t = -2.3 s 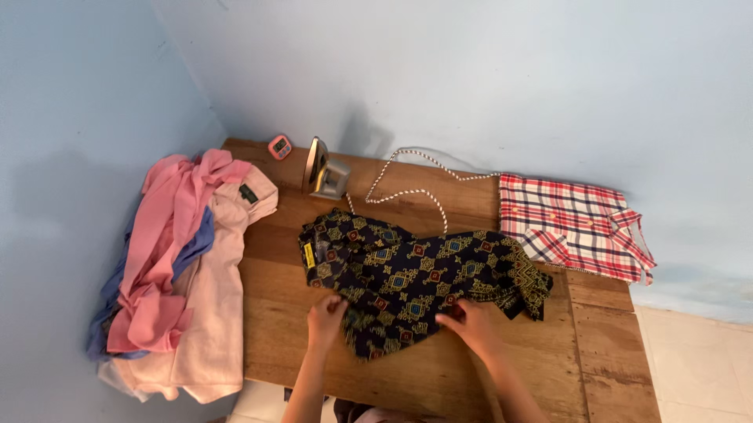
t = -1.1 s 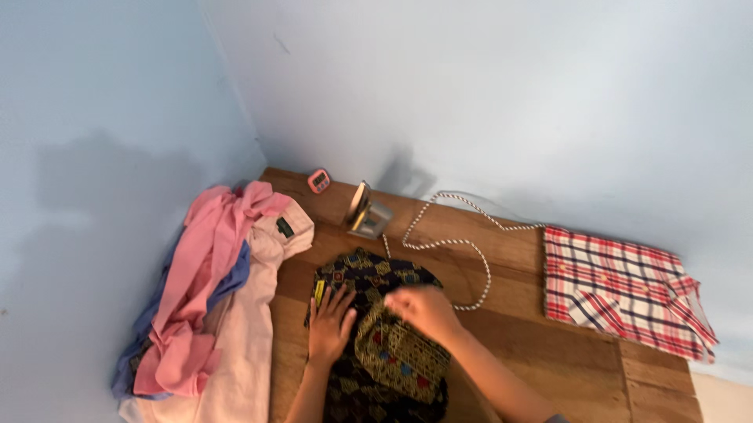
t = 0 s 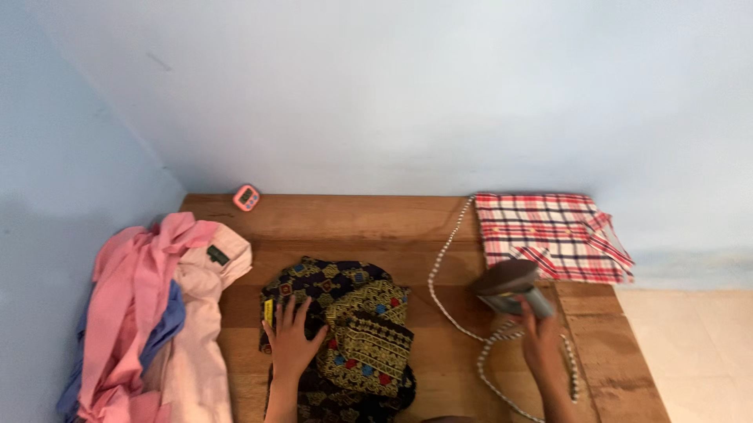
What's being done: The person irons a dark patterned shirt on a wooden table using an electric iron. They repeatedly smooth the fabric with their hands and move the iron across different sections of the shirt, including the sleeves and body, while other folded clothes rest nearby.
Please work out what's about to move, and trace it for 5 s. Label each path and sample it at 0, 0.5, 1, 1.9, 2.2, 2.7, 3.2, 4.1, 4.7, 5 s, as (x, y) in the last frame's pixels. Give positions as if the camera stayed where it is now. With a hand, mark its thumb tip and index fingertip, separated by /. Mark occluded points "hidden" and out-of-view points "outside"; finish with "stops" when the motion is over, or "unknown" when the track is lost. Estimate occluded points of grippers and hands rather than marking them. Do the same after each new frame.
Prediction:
dark patterned shirt: (339, 338) (339, 338) (339, 338) (339, 338) (347, 348) (358, 355) (367, 364) (368, 296) (364, 258) (368, 272)
electric iron: (512, 289) (628, 311) (593, 292) (593, 281) stops
left hand: (325, 328)/(309, 297) (471, 335)/(473, 312) (488, 356)/(487, 331) (297, 400)/(289, 389) (295, 378)/(283, 383) (228, 416)/(207, 404) (297, 331)/(274, 294) (265, 236)/(266, 225) (292, 228)/(284, 202) (304, 327)/(295, 305)
right hand: (527, 304)/(523, 296) (639, 325)/(641, 325) (612, 307)/(611, 297) (608, 312)/(604, 306) (392, 359)/(395, 321) (509, 320)/(516, 303) (454, 315)/(474, 299) (452, 235)/(467, 218) (458, 222)/(476, 205) (480, 330)/(486, 306)

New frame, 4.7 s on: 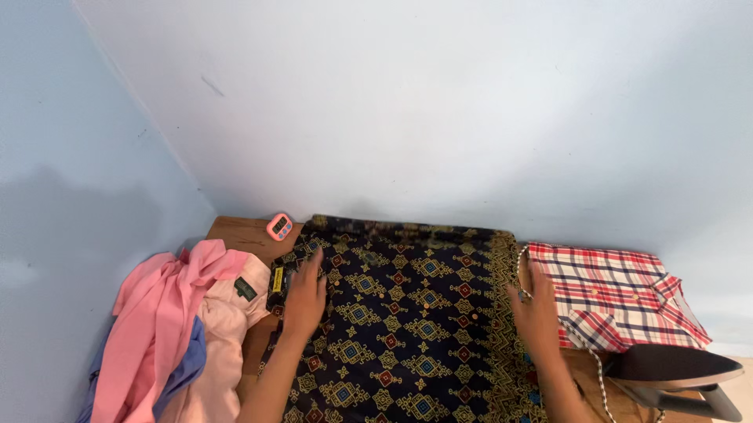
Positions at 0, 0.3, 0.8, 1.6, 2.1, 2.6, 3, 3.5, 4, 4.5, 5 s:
dark patterned shirt: (400, 320) (401, 330) (399, 329) (379, 295) (389, 301) (396, 317) (389, 300) stops
electric iron: (675, 378) (675, 378) (675, 378) (675, 378) (675, 378) (675, 378) (671, 377) (609, 370) (436, 405) (405, 402) (401, 402)
left hand: (324, 278)/(319, 250) (327, 390)/(319, 362) (332, 400)/(319, 368) outside outside outside/(463, 421) outside/(561, 412) outside outside (336, 421)/(335, 405) (327, 398)/(328, 373)
right hand: (509, 287)/(531, 269) (526, 413)/(533, 384) (469, 390)/(484, 357) (414, 394)/(421, 382) outside outside (714, 417)/(737, 405) (644, 393)/(653, 377) (430, 417)/(439, 381) (383, 399)/(400, 383) (377, 397)/(403, 384)

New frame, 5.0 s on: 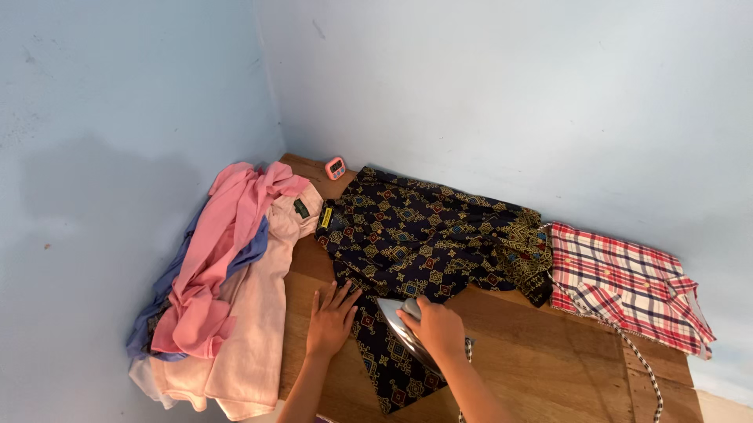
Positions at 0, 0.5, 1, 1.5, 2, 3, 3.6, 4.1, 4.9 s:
electric iron: (414, 329) (408, 336) (402, 329) (405, 349) (406, 369) (421, 356) (431, 358) (450, 331) (427, 336)
left hand: (355, 307)/(359, 289) (349, 304)/(356, 287) (346, 302)/(352, 295) (345, 303)/(352, 294) (345, 303)/(353, 293) (391, 368)/(365, 306) (401, 353)/(372, 301) (405, 378)/(370, 317) (404, 384)/(361, 316)
right hand: (398, 313)/(420, 312) (385, 324)/(404, 322) (379, 312)/(402, 313) (378, 339)/(400, 334) (380, 364)/(402, 357) (400, 349)/(423, 345) (414, 348)/(433, 347) (435, 314)/(455, 318) (413, 331)/(430, 327)

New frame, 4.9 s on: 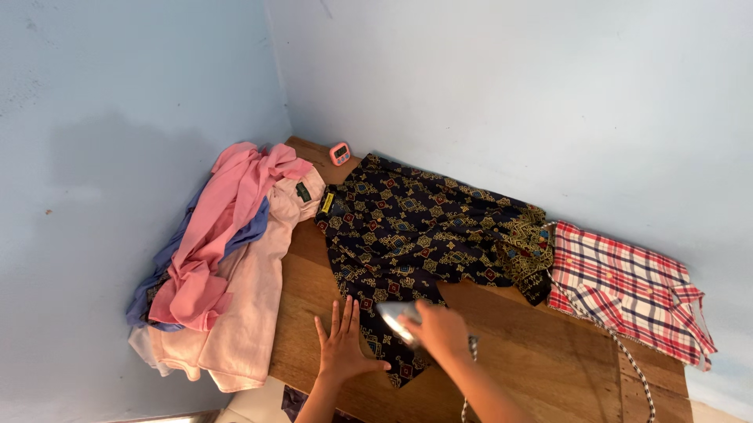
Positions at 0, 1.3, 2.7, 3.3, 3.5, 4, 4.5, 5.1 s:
electric iron: (418, 324) (402, 308) (423, 319) (420, 338) (440, 328) (406, 320) (391, 328) (399, 341)
left hand: (391, 370)/(353, 301) (352, 289)/(354, 270) (385, 357)/(363, 294) (383, 361)/(361, 293) (381, 364)/(360, 295) (347, 301)/(347, 280) stops
right hand: (403, 318)/(420, 315) (385, 304)/(402, 297) (406, 303)/(425, 301) (403, 335)/(423, 326) (427, 309)/(446, 312) (390, 306)/(410, 303) (376, 316)/(400, 321) (386, 331)/(406, 330)

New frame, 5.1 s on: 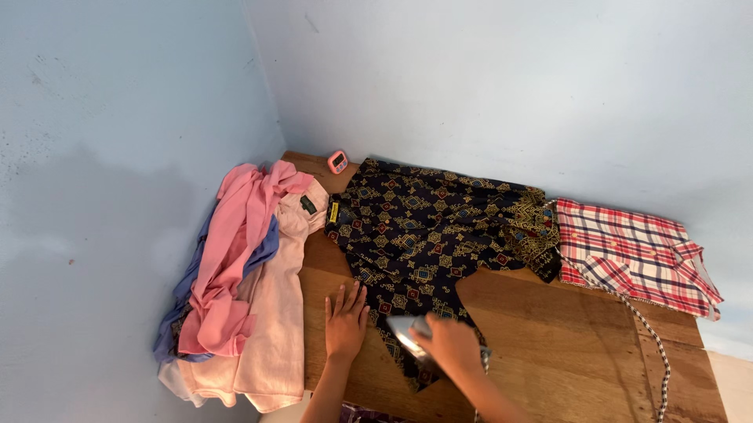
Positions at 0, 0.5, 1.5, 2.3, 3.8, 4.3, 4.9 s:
dark patterned shirt: (426, 233) (426, 233) (426, 233) (426, 233) (422, 253) (424, 255) (435, 276)
electric iron: (427, 340) (439, 334) (458, 338) (669, 353) (670, 329) stops
left hand: (366, 307)/(364, 288) (410, 351)/(380, 293) (410, 354)/(382, 295) (487, 335)/(477, 303) (363, 320)/(342, 294) (367, 320)/(344, 293) (361, 333)/(341, 302)
right hand: (412, 331)/(431, 328) (426, 321)/(446, 319) (443, 327)/(462, 329) (703, 357)/(694, 359) (527, 307)/(526, 289) (517, 300)/(525, 287) (563, 352)/(569, 344)

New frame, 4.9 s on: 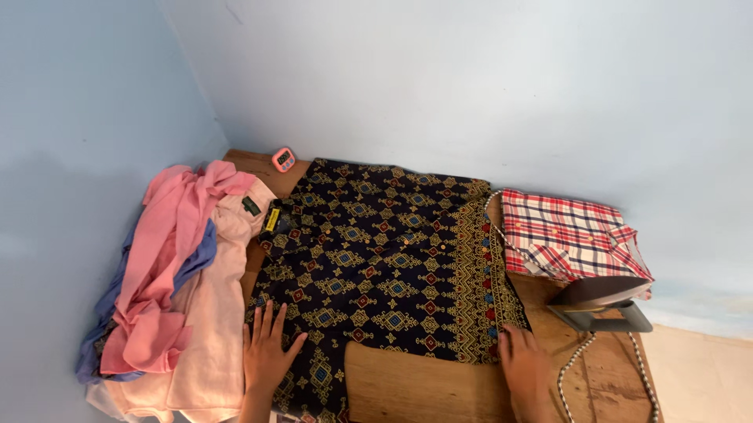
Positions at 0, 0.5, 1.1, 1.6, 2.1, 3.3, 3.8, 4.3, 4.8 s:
dark patterned shirt: (379, 270) (380, 288) (378, 246) (379, 252) (381, 273) (377, 270) (377, 266) (381, 268) (382, 278)
left hand: (305, 334)/(283, 304) (287, 284)/(282, 268) (295, 224)/(283, 201) (287, 279)/(271, 253) (302, 306)/(281, 276) (405, 315)/(398, 286) (404, 315)/(397, 286) (349, 303)/(344, 283) (305, 322)/(288, 292)
right hand: (502, 335)/(509, 327) (494, 297)/(497, 287) (434, 241)/(443, 221) (485, 303)/(499, 294) (518, 325)/(539, 319) (506, 282)/(512, 280) (521, 264)/(550, 250) (509, 345)/(532, 333) (483, 339)/(492, 321)

